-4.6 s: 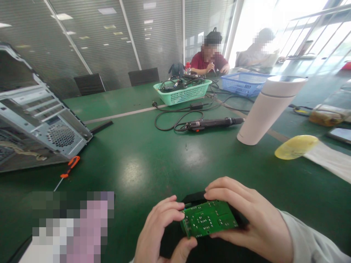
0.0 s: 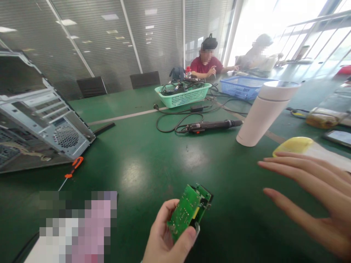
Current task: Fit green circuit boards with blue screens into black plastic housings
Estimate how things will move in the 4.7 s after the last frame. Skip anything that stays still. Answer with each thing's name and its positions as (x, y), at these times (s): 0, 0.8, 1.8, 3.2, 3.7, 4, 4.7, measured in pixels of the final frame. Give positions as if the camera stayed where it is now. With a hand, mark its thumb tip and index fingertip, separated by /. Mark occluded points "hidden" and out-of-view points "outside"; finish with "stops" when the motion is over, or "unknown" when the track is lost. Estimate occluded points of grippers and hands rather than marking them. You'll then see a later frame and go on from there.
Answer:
green circuit board with blue screen: (189, 213) (196, 222) hidden hidden (256, 172) (204, 196) (203, 201)
black plastic housing: hidden (330, 187) (330, 187) (330, 187) (258, 178) (207, 200) (206, 211)
left hand: (192, 223)/(185, 205) (187, 236)/(180, 198) (181, 226)/(189, 209) (182, 223)/(191, 212) (181, 224)/(191, 209) (178, 223)/(178, 192) (185, 235)/(175, 195)
right hand: (264, 194)/(250, 170) (204, 234)/(191, 211) unknown

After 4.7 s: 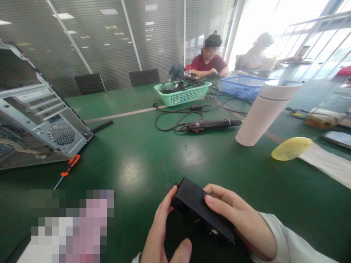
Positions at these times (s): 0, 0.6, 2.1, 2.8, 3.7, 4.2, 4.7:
green circuit board with blue screen: (201, 201) (200, 203) (204, 207) (206, 214) (202, 222) (189, 217) (178, 211)
black plastic housing: (204, 212) (207, 206) (209, 210) (210, 212) (224, 215) (220, 191) hidden
left hand: (183, 235)/(173, 194) (179, 225)/(167, 185) (184, 220)/(183, 208) (187, 226)/(185, 212) (197, 243)/(189, 208) unknown
right hand: (202, 197)/(200, 205) (203, 183)/(195, 201) (206, 217)/(209, 202) (210, 228)/(205, 207) (211, 222)/(205, 195) (218, 192)/(211, 171) unknown

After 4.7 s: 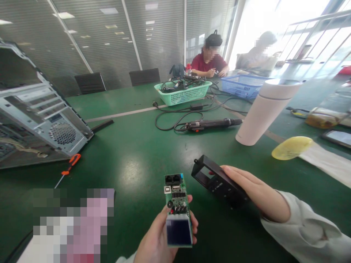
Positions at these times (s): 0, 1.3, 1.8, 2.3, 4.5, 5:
green circuit board with blue screen: (177, 210) (171, 198) (175, 196) (183, 210) hidden hidden
left hand: (173, 205)/(189, 198) (168, 201)/(181, 191) (168, 201)/(182, 196) (188, 224)/(181, 208) (176, 220)/(177, 195) (175, 223)/(177, 197)

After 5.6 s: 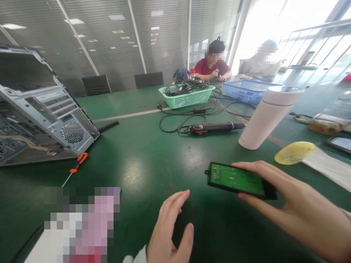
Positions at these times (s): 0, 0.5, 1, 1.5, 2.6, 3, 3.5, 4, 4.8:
green circuit board with blue screen: (237, 179) (201, 192) (202, 197) (202, 202) (211, 211) (209, 210) (201, 212) (190, 208) (178, 196)
black plastic housing: (241, 182) (207, 196) (208, 204) (211, 206) (216, 208) (222, 205) (227, 201) (220, 187) (223, 187)
left hand: (184, 222)/(189, 194) (181, 219)/(177, 189) (186, 225)/(181, 192) (178, 216)/(181, 187) (198, 234)/(193, 219) (186, 223)/(186, 209) (195, 226)/(189, 203) (175, 207)/(195, 206) (168, 195)/(188, 194)
right hand: (243, 187)/(234, 169) (209, 201)/(206, 187) (207, 198)/(208, 200) (206, 188)/(214, 234) (219, 216)/(209, 190) (215, 226)/(209, 194) (217, 230)/(209, 172) (212, 198)/(214, 176) (222, 171)/(212, 193)

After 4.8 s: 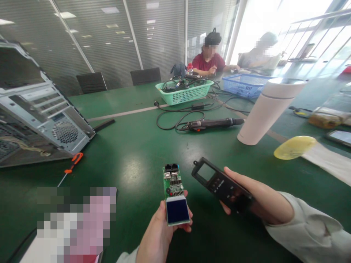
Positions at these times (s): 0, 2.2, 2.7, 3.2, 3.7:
green circuit board with blue screen: (175, 195) (177, 194) (200, 224) (197, 230) (213, 195)
black plastic housing: (222, 185) hidden (322, 194) stops
left hand: (165, 194)/(186, 193) (178, 207)/(178, 191) (205, 247)/(196, 219) (198, 241)/(196, 218) (188, 228)/(187, 199)
right hand: (220, 169)/(211, 191) (260, 197)/(252, 186) (223, 247)/(204, 216) (213, 232)/(198, 214) (218, 186)/(209, 187)

